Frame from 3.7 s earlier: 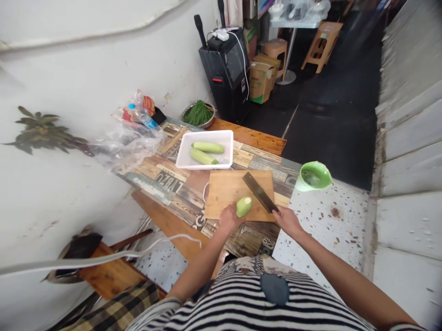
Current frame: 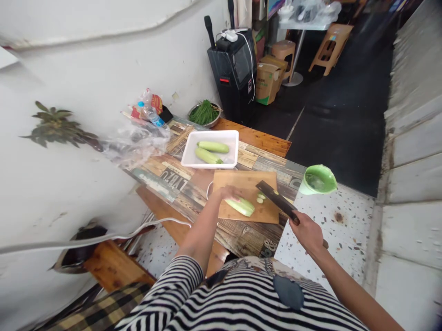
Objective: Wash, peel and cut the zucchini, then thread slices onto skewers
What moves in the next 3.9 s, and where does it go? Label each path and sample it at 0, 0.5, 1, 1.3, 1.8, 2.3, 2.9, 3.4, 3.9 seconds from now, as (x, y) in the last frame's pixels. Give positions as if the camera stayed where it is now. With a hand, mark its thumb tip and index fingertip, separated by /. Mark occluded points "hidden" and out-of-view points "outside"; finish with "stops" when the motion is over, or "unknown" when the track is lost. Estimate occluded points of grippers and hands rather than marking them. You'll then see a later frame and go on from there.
cleaver with wooden handle: (279, 202) (283, 203) (287, 208) (291, 209) (293, 214) (294, 217) (295, 220) (289, 214) (286, 214)
zucchini end trimmings: (261, 197) (261, 197) (261, 197) (261, 197) (261, 197) (261, 197) (269, 197) (270, 193) (279, 199)
right hand: (292, 218)/(293, 212) (297, 219)/(299, 213) (300, 225)/(301, 219) (303, 228)/(305, 223) (306, 232)/(308, 226) (306, 236)/(308, 228) (312, 236)/(309, 226) (309, 224)/(301, 215) (306, 224)/(298, 216)

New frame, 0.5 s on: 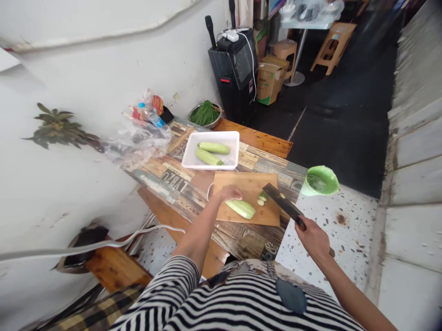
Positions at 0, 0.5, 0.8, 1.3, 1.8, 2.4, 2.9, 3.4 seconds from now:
cleaver with wooden handle: (285, 205) (289, 210) (292, 212) (295, 217) (295, 219) (297, 223) (290, 217) (288, 217)
zucchini end trimmings: (262, 198) (262, 198) (262, 198) (262, 198) (262, 198) (270, 199) (270, 195) (280, 202)
right hand: (299, 222)/(300, 216) (301, 228)/(302, 222) (304, 231)/(306, 225) (308, 235)/(310, 229) (307, 239)/(310, 231) (314, 239)/(310, 229) (311, 227)/(302, 218) (308, 227)/(299, 218)

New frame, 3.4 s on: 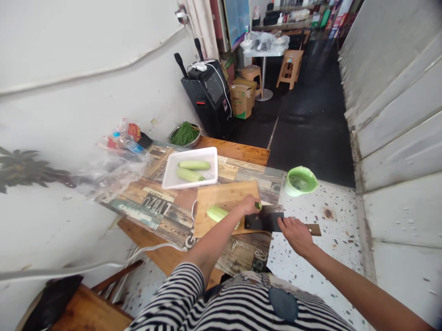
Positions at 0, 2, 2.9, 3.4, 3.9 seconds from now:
cleaver with wooden handle: (269, 219) (236, 216) (229, 206) stops
left hand: (259, 211)/(260, 208) (226, 210)/(214, 208) (228, 209)/(218, 207) unknown
right hand: (288, 225)/(280, 218) (249, 225)/(252, 228) (241, 212)/(247, 214) (241, 212)/(247, 213) (242, 209)/(249, 210)

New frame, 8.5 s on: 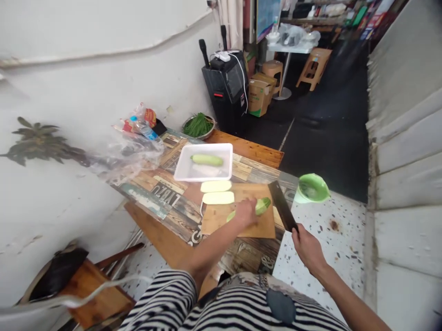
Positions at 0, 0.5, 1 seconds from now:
cleaver with wooden handle: (284, 209) (275, 219) (273, 217)
right hand: (292, 229)/(291, 228) (288, 237)/(289, 238) (286, 235)/(287, 237)

